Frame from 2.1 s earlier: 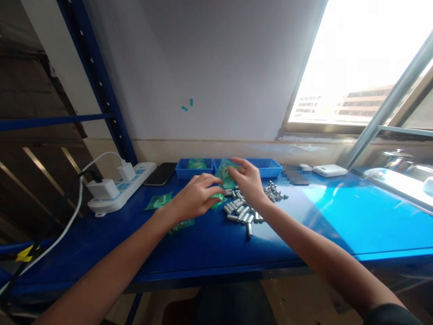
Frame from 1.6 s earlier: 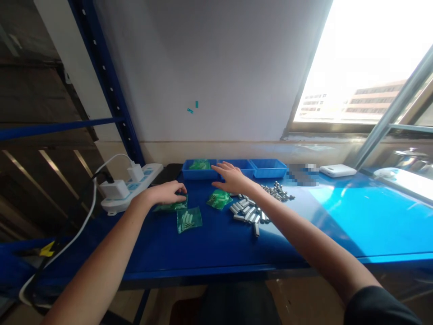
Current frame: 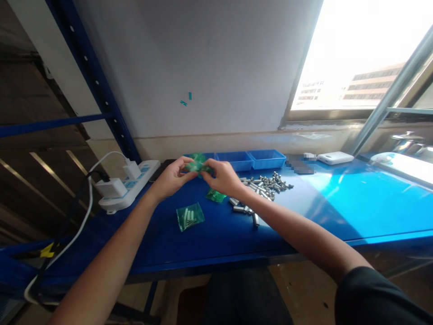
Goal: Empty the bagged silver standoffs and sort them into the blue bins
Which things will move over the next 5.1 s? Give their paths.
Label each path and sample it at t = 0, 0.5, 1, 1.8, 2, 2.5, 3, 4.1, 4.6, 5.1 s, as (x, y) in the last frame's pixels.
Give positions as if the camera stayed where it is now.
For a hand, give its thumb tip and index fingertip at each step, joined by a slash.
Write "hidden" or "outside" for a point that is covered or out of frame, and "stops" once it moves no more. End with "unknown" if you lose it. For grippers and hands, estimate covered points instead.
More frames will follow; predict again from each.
green bag of standoffs: (190, 216) (197, 204) (208, 175) (207, 172) (235, 107) hidden hidden hidden hidden hidden
green bag of standoffs: (216, 195) (216, 195) (216, 195) (216, 195) (216, 195) (209, 173) (204, 145) hidden hidden hidden
green bag of standoffs: hidden hidden hidden hidden hidden hidden hidden (197, 181) (213, 112) hidden
left hand: (198, 174)/(195, 166) (202, 204)/(202, 193) (207, 176)/(205, 171) (212, 179)/(207, 174) (218, 186)/(213, 176) (210, 177)/(206, 175) (211, 188)/(210, 180) (188, 178)/(193, 174) (188, 166)/(191, 168) (204, 185)/(203, 180)
right hand: (203, 169)/(203, 168) (214, 173)/(214, 161) (210, 174)/(209, 172) (216, 168)/(214, 166) (230, 125)/(226, 119) (215, 173)/(210, 173) (214, 148)/(211, 140) (196, 186)/(196, 175) (224, 112)/(214, 112) (206, 154)/(206, 157)

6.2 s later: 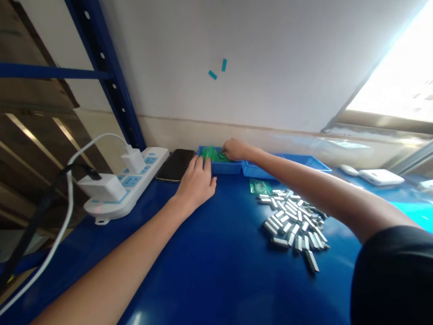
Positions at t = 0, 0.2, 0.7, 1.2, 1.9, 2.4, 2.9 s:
green bag of standoffs: (260, 187) (260, 187) (256, 161) (228, 154) hidden hidden hidden
silver standoff: hidden hidden (267, 198) (267, 198) (268, 200) (302, 169) hidden
left hand: (215, 176)/(210, 158) (218, 176)/(211, 156) (238, 194)/(238, 186) (239, 203)/(240, 198) (252, 200)/(252, 189) (262, 209)/(263, 193) (259, 209)/(258, 200)

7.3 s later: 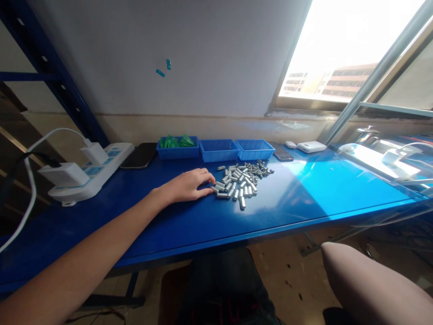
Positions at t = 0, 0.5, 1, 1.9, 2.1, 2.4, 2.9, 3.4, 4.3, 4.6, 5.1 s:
silver standoff: hidden hidden hidden (235, 120) (237, 144) hidden hidden hidden hidden hidden hidden
silver standoff: hidden hidden hidden hidden (216, 186) (206, 169) (221, 133) hidden hidden hidden hidden
silver standoff: hidden hidden hidden hidden (222, 184) (221, 183) (221, 183) (207, 169) hidden hidden hidden
silver standoff: (222, 195) (222, 195) (222, 195) (222, 195) (222, 195) (222, 195) (222, 195) (222, 195) (221, 192) (205, 163) hidden
left hand: (216, 191)/(217, 186) (216, 192)/(218, 185) (216, 194)/(218, 189) (219, 192)/(221, 187) (218, 188)/(216, 186) (210, 167)/(204, 166) (218, 189)/(222, 181) (208, 174)/(211, 172) (220, 192)/(219, 190) (206, 163)/(206, 168) (216, 179)/(218, 171)

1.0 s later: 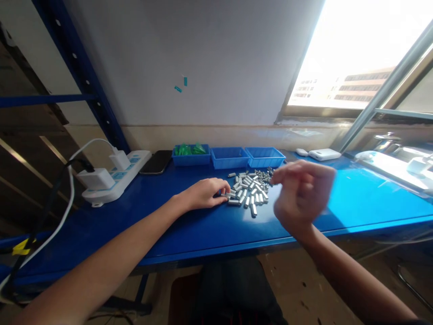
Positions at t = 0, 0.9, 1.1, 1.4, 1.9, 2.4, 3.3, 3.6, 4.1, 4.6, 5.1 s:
silver standoff: hidden (245, 130) (246, 152) hidden hidden hidden hidden hidden hidden hidden hidden
silver standoff: hidden hidden (226, 193) (217, 177) (232, 142) hidden hidden hidden hidden hidden hidden
silver standoff: hidden hidden (232, 191) (231, 190) (231, 190) (218, 176) hidden hidden hidden hidden hidden
silver standoff: (233, 202) (233, 202) (233, 202) (233, 202) (233, 202) (233, 202) (232, 199) (217, 171) hidden hidden hidden
pile of small screws: (264, 177) (264, 177) (264, 177) (264, 177) (264, 177) (264, 177) (264, 177) (264, 177) (264, 177) (269, 177) (249, 170)
blue plastic bin: (265, 157) (265, 157) (265, 157) (265, 157) (265, 157) (265, 157) (265, 157) (265, 157) (261, 156) (274, 151) (274, 151)
left hand: (226, 201)/(228, 196) (229, 198)/(231, 194) (228, 194)/(226, 193) (221, 174)/(215, 174) (228, 196)/(232, 188) (218, 181)/(221, 179) (230, 198)/(229, 197) (218, 170)/(217, 175) (226, 186)/(228, 178) (223, 181)/(222, 174) (227, 182)/(232, 177)
right hand: (277, 170)/(272, 164) (250, 136)/(248, 135) (244, 155)/(244, 155) (219, 182)/(217, 178) (237, 143)/(237, 141) (221, 178)/(222, 179) (229, 159)/(227, 154) (219, 177)/(212, 173) (258, 145)/(258, 149) (260, 166)/(260, 173) (233, 176)/(233, 173)

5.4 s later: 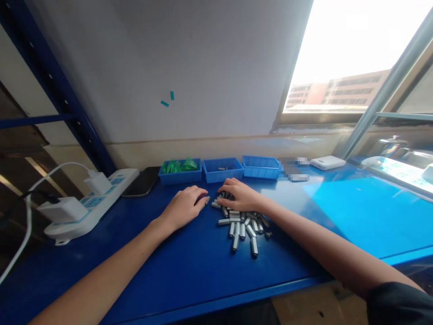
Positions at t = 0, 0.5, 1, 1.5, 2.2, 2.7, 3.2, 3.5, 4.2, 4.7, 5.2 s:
silver standoff: hidden (208, 200) (209, 187) hidden hidden hidden hidden hidden hidden hidden hidden
silver standoff: hidden hidden (205, 202) (207, 201) (223, 167) hidden hidden hidden hidden hidden hidden
silver standoff: hidden hidden (216, 208) (216, 208) (216, 208) (212, 206) (231, 170) hidden hidden hidden hidden
silver standoff: hidden hidden hidden hidden hidden hidden (219, 204) (219, 205) (223, 152) hidden hidden
silver standoff: hidden hidden hidden hidden hidden hidden hidden hidden (218, 207) (214, 167) hidden
pile of small screws: (227, 195) (240, 203) stops
left hand: (206, 197)/(207, 195) (209, 200)/(206, 202) (208, 189)/(210, 190) (205, 202)/(202, 204) (208, 193)/(210, 192) (213, 209)/(211, 208) (214, 199)/(216, 189) (214, 210)/(214, 209) (219, 213)/(219, 208) (205, 186)/(208, 181) (213, 208)/(214, 206)
right hand: (217, 202)/(216, 194) (220, 198)/(217, 187) (215, 192)/(213, 191) (222, 165)/(224, 159) (222, 173)/(219, 169) (217, 204)/(215, 202) (227, 167)/(225, 168) (216, 192)/(219, 187) (227, 158)/(229, 156) (217, 172)/(214, 169) (218, 179)/(222, 173)

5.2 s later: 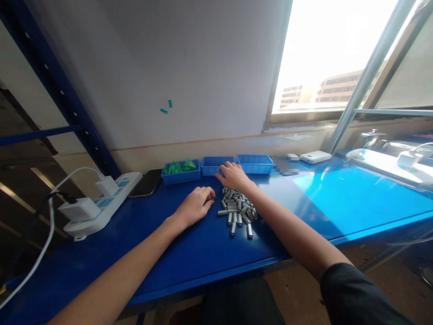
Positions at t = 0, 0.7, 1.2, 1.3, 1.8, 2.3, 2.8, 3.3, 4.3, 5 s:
silver standoff: hidden (204, 180) (256, 139) hidden hidden hidden hidden hidden hidden hidden
silver standoff: hidden hidden (225, 205) (225, 205) (206, 184) hidden hidden hidden hidden hidden
silver standoff: (223, 212) (223, 212) (223, 212) (223, 212) (223, 212) (225, 213) (210, 186) hidden hidden hidden
blue plastic bin: (216, 166) (222, 174) stops
left hand: (213, 202)/(215, 200) (205, 182)/(202, 178) (217, 205)/(222, 199) (216, 205)/(218, 203) (209, 186)/(202, 182) (225, 217)/(225, 214) (210, 186)/(211, 187) (222, 213)/(227, 209) (216, 209)/(219, 209) (213, 194)/(213, 184)
right hand: (216, 176)/(220, 171) (206, 189)/(203, 186) (257, 144)/(258, 141) (254, 158)/(258, 155) (208, 191)/(206, 187) (262, 149)/(270, 140) (213, 189)/(209, 188) (254, 157)/(254, 153) (255, 141)/(253, 147) (216, 195)/(212, 190)

